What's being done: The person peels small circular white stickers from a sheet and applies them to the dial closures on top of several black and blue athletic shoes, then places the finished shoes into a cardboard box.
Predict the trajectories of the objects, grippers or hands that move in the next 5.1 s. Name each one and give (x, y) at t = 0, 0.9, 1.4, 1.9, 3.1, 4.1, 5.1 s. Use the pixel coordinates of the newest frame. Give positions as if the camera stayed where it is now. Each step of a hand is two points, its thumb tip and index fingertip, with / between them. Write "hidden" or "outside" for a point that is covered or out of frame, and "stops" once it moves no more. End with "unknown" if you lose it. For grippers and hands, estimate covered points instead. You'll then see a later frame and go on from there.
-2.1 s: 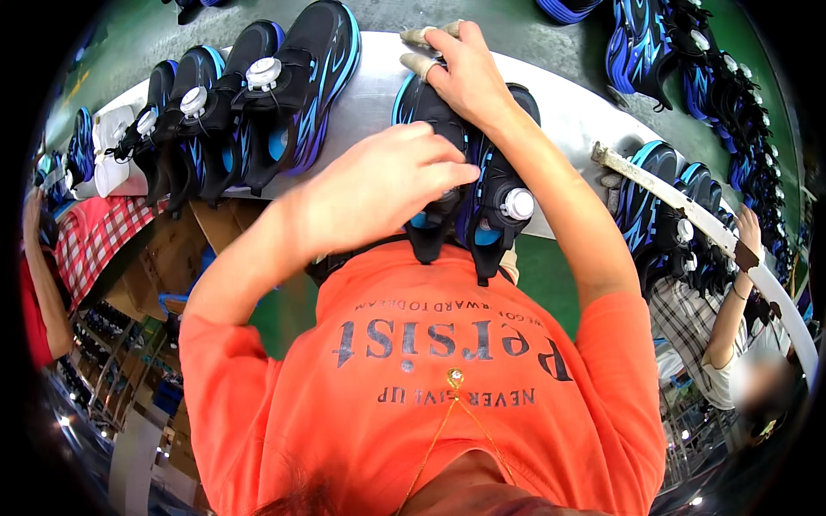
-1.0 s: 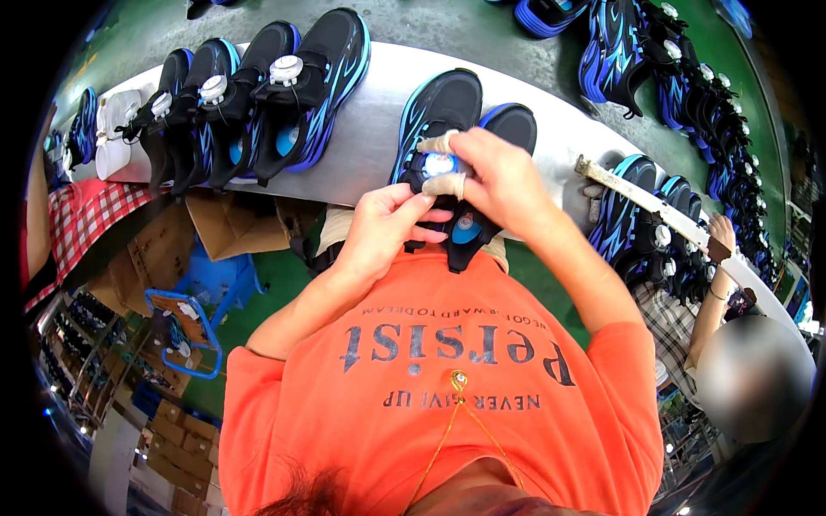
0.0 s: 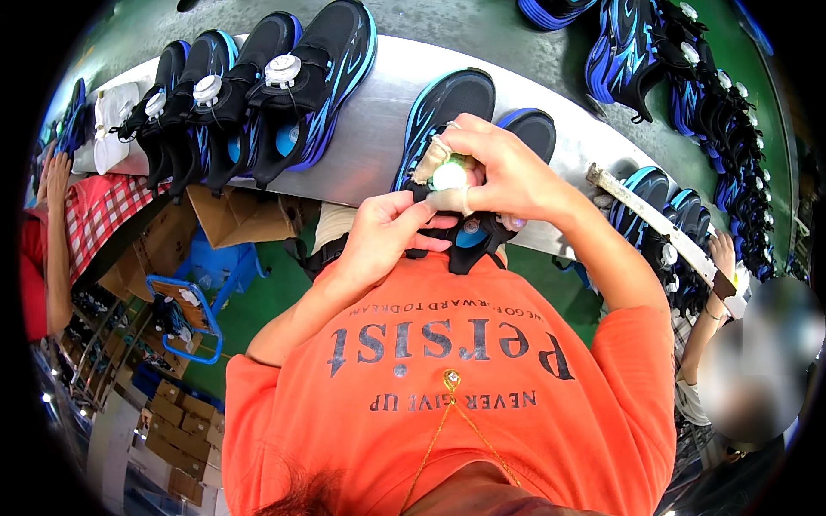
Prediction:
black and blue dial shoe: (443, 142) (443, 157) (97, 74) outside outside stops
black and blue dial shoe: (506, 181) (518, 186) (118, 30) outside outside stops
black and blue dial shoe: hidden outside hidden (608, 54) (447, 108) stops
black and blue dial shoe: hidden hidden hidden (689, 81) (520, 150) (500, 177) (521, 171)
left hand: (429, 200)/(447, 202) (489, 232)/(472, 230) unknown
right hand: (450, 202)/(428, 170) outside outside (694, 251)/(704, 164) (419, 233)/(431, 208) (498, 203)/(503, 172) (530, 216)/(518, 173)

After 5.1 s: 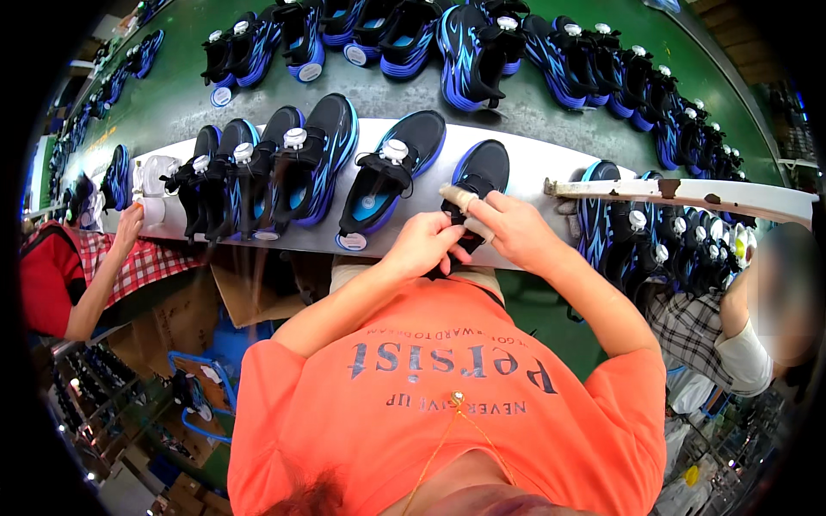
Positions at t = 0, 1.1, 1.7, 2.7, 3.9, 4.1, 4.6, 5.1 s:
black and blue dial shoe: (303, 39) (303, 39) (303, 39) (303, 39) (303, 39) (303, 39) (303, 39) (260, 49)
black and blue dial shoe: (339, 18) (339, 18) (339, 18) (339, 18) (339, 18) (339, 18) (339, 18) (300, 14)
black and blue dial shoe: (373, 28) (373, 28) (373, 28) (356, 27) (400, 35) (457, 31) (540, 51) (535, 50)
black and blue dial shoe: (410, 37) (410, 37) (410, 37) (391, 48) (450, 39) (505, 36) (566, 47) (569, 56)
black and blue dial shoe: (470, 58) (470, 58) (470, 58) (446, 64) (499, 57) (549, 60) (609, 96) (589, 80)
black and blue dial shoe: (501, 28) (501, 28) (501, 28) (477, 18) (537, 35) (587, 57) (638, 95) (631, 75)
left hand: (461, 231)/(468, 239) (360, 175)/(356, 167) (384, 196)/(390, 205) (361, 41)/(337, 28) (441, 41)/(430, 40) (501, 37)/(494, 39) (516, 25)/(511, 23) (284, 52)/(279, 42)
right hand: (483, 228)/(455, 189) (400, 187)/(374, 155) (394, 199)/(364, 171) (475, 69)/(488, 49) (536, 55)/(537, 47) (586, 62)/(584, 64) (629, 112)/(649, 105) (597, 80)/(605, 63)

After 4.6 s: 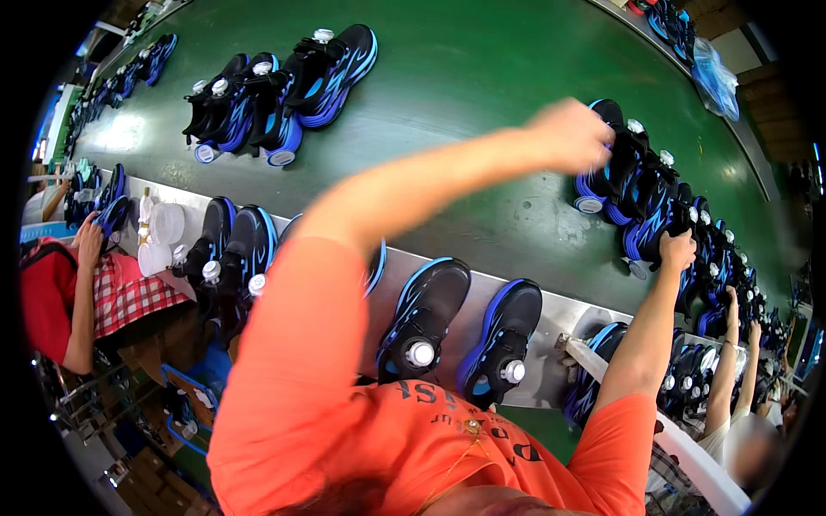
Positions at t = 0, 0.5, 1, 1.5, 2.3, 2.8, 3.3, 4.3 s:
black and blue dial shoe: (501, 342) (501, 342) (501, 342) (503, 327) (495, 330) stops
black and blue dial shoe: (275, 114) (284, 107) (534, 196) (527, 291) stops
black and blue dial shoe: (329, 75) (336, 68) (575, 178) (570, 242) hidden hidden hidden hidden
black and blue dial shoe: (652, 213) (644, 234) stops
left hand: (590, 150)/(584, 140) (314, 107)/(308, 89) (550, 193)/(543, 163) (426, 344)/(432, 334) (483, 391)/(485, 386) (483, 377)/(495, 371) stops
right hand: (666, 234)/(688, 229) (651, 233)/(666, 217) (543, 341)/(538, 320) (510, 369)/(515, 344) (508, 369)/(510, 340) (499, 375)/(499, 349) (496, 373)/(498, 344) (493, 374)/(487, 361)

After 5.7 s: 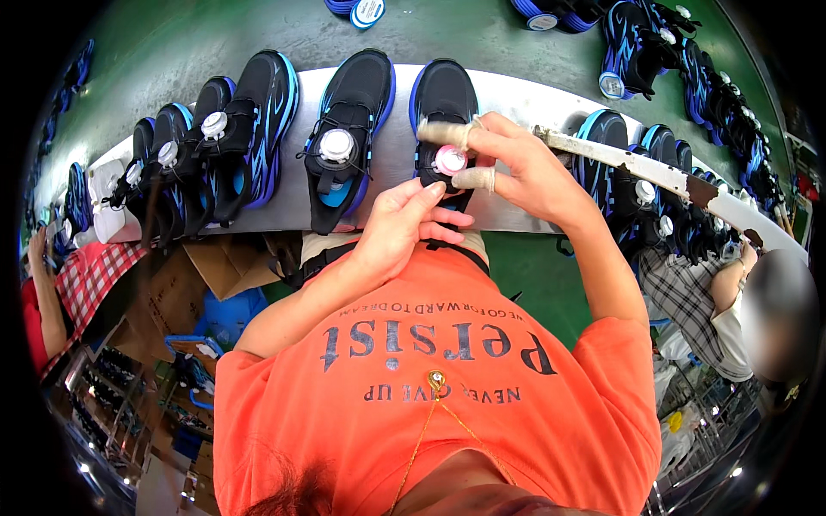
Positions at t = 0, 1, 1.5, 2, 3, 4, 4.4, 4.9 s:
black and blue dial shoe: (445, 139) (460, 161) stops
left hand: (437, 183)/(457, 183) (419, 211)/(455, 171) (363, 166)/(366, 129) (370, 180)/(373, 132) (370, 190)/(360, 135) (358, 188)/(383, 183) stops
right hand: (460, 180)/(440, 136) (485, 94)/(476, 72) (334, 71)/(343, 45) (331, 86)/(328, 69) (348, 81)/(339, 68) (368, 182)/(347, 153) (374, 185)/(356, 166) (374, 183)/(375, 150)

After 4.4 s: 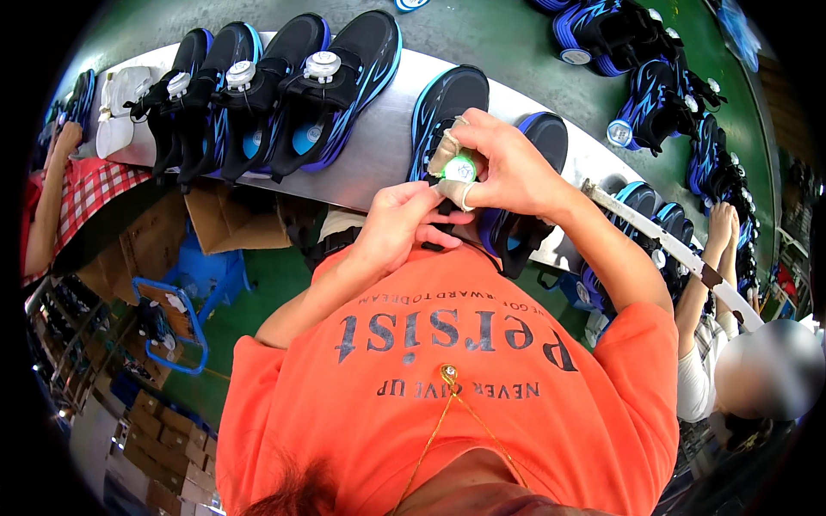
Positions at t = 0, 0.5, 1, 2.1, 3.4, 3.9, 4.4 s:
black and blue dial shoe: (448, 142) (448, 145) (449, 146) outside stops
black and blue dial shoe: outside outside outside outside (428, 131) stops
black and blue dial shoe: hidden hidden outside outside (503, 185) (512, 178) (512, 182)
left hand: (436, 185)/(456, 191) (436, 189)/(457, 190) (451, 241)/(454, 221) (392, 41)/(391, 28) (433, 214)/(457, 188) (465, 169)/(464, 161) (477, 160)/(475, 147)
right hand: (454, 190)/(442, 167) (456, 189)/(464, 158) (599, 153)/(584, 136) outside (527, 215)/(536, 166) (521, 201)/(520, 142) (515, 195)/(515, 161)

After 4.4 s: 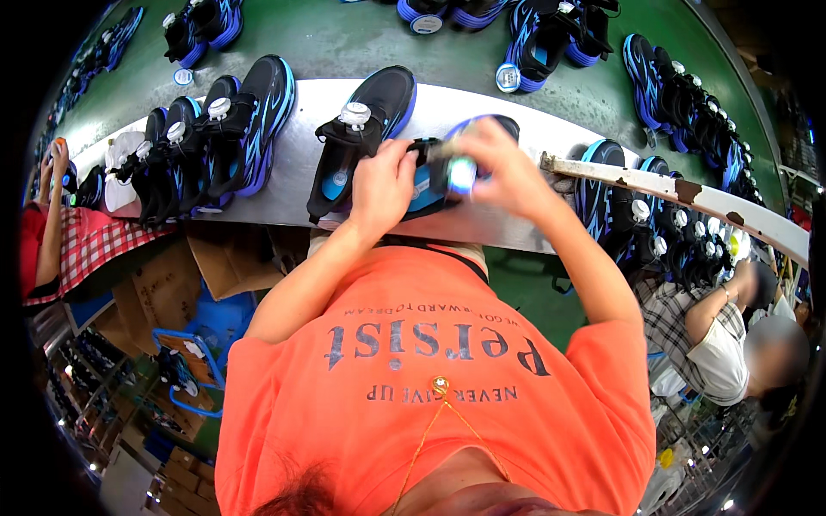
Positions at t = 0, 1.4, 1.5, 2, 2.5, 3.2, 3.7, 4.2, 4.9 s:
black and blue dial shoe: (361, 139) (361, 139) (361, 139) (355, 135) (368, 144) (377, 135) (383, 141) stops
black and blue dial shoe: (454, 168) (444, 166) (442, 163) (428, 180) (428, 180) (428, 180) (440, 169) (441, 168) (447, 162)
left hand: (418, 157)/(417, 147) (436, 202)/(444, 210) (440, 205)/(449, 211) (339, 156)/(334, 143) (360, 161)/(365, 172) (377, 170)/(385, 184) (391, 172)/(394, 145) (383, 157)/(404, 127) (435, 210)/(451, 213)
right hand: (461, 179)/(447, 145) (453, 190)/(432, 150) (440, 185)/(437, 155) (366, 144)/(317, 106) (386, 156)/(344, 120) (369, 157)/(334, 120) (442, 203)/(441, 165) (443, 192)/(447, 151) (449, 204)/(442, 168)

